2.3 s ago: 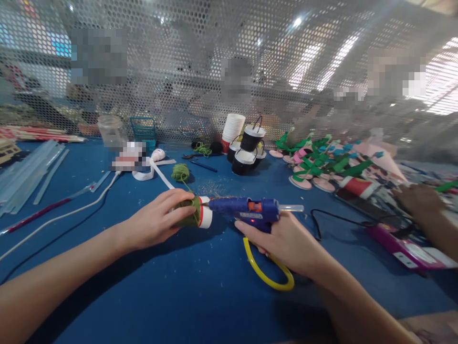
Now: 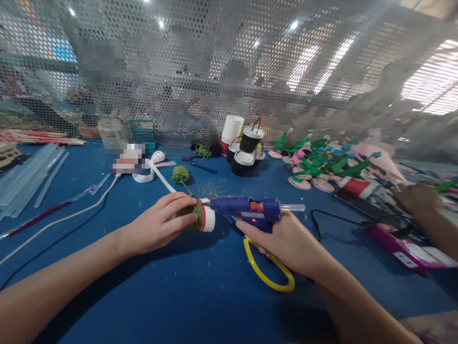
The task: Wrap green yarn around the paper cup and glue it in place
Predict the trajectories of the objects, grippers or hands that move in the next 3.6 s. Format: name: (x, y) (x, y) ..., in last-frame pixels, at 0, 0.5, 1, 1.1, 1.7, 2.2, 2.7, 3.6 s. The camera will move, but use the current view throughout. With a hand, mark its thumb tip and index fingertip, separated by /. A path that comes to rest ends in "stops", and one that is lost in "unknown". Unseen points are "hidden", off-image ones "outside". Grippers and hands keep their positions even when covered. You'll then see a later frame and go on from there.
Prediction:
blue hot glue gun: (248, 208) (245, 207) (247, 215) (246, 216) (248, 213) (246, 208) (243, 206) (247, 189)
left hand: (182, 221)/(198, 219) (181, 221)/(198, 222) (186, 224)/(193, 204) (187, 223)/(192, 201) (186, 223)/(192, 202) (183, 222)/(196, 218) (182, 224)/(198, 222) (187, 225)/(198, 214)
right hand: (239, 222)/(260, 240) (237, 219)/(256, 236) (237, 226)/(243, 236) (237, 227)/(241, 237) (237, 225)/(251, 238) (237, 221)/(254, 235) (235, 220)/(252, 232) (237, 185)/(241, 190)

